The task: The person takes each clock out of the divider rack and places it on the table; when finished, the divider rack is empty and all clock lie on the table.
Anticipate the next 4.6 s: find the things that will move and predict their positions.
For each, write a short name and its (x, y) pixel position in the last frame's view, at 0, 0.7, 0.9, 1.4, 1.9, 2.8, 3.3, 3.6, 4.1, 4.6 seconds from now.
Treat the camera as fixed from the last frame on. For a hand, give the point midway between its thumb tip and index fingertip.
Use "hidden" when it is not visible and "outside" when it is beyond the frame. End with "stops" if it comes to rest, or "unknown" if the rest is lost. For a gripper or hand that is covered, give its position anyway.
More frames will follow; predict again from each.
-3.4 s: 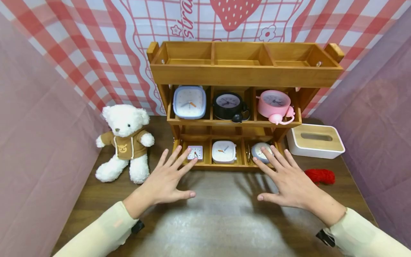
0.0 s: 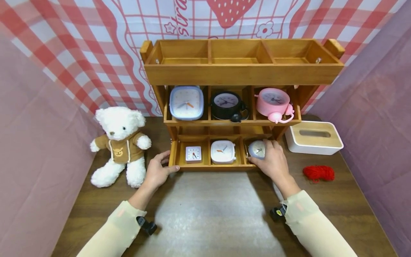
round lavender-gray clock with gold stand: (258, 151) (258, 150) (261, 149) (271, 154) (287, 176) (295, 196) (291, 196) stops
right hand: (257, 149) (257, 149) (259, 148) (269, 152) (286, 174) (292, 195) (289, 196) (290, 194) stops

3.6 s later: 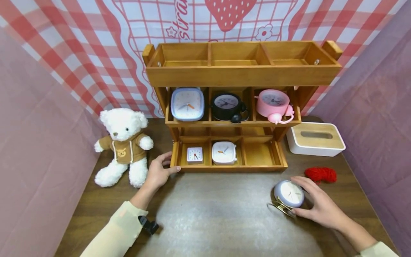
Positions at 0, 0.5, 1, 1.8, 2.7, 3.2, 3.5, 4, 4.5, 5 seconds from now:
round lavender-gray clock with gold stand: (289, 194) (290, 194) (287, 194) (271, 194) stops
right hand: (290, 195) (292, 194) (292, 193) (293, 182) (236, 156) (229, 152) stops

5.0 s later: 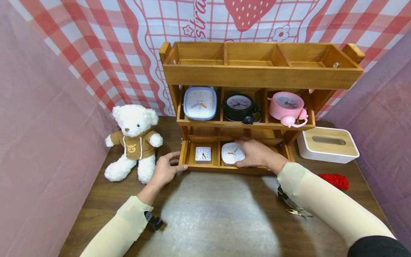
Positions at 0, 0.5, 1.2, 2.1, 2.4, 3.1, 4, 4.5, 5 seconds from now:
white rounded-square clock: (233, 153) (236, 151) (252, 169) (252, 194) (252, 195) (251, 194) (247, 199) stops
right hand: (235, 153) (238, 150) (254, 169) (252, 193) (252, 194) (253, 192) (241, 170) (216, 161) (205, 154)

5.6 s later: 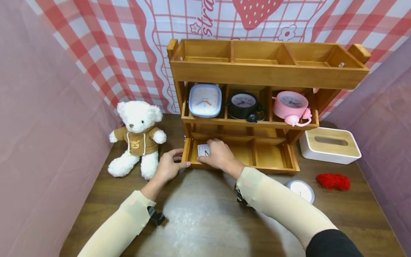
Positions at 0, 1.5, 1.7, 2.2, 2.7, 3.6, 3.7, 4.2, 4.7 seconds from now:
small square lilac clock: (204, 151) (205, 147) (206, 148) (208, 159) (206, 180) (203, 193) stops
right hand: (202, 152) (204, 146) (205, 148) (208, 158) (206, 179) (204, 192) (204, 193) (204, 193) (206, 182)

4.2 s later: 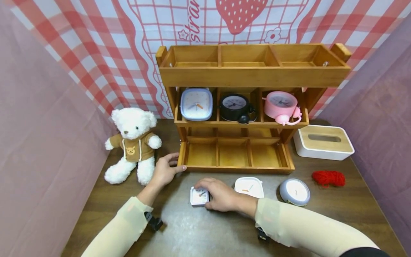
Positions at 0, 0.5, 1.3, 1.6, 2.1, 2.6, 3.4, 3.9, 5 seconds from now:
right hand: (200, 196) (201, 184) (256, 148) (282, 127) (290, 114) (285, 110) (284, 108) (285, 108) (286, 114)

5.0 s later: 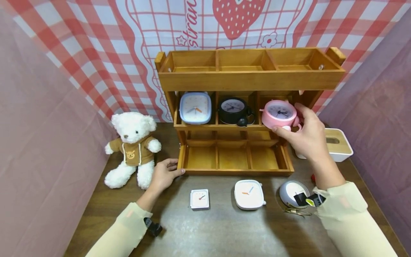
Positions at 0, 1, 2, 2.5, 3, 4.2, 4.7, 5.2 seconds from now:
pink twin-bell alarm clock: (279, 115) (290, 127) (300, 219) (301, 237) (285, 238) (207, 227) (199, 232) (198, 231)
right hand: (284, 116) (294, 132) (304, 222) (307, 239) (289, 239) (212, 228) (204, 233) (203, 233)

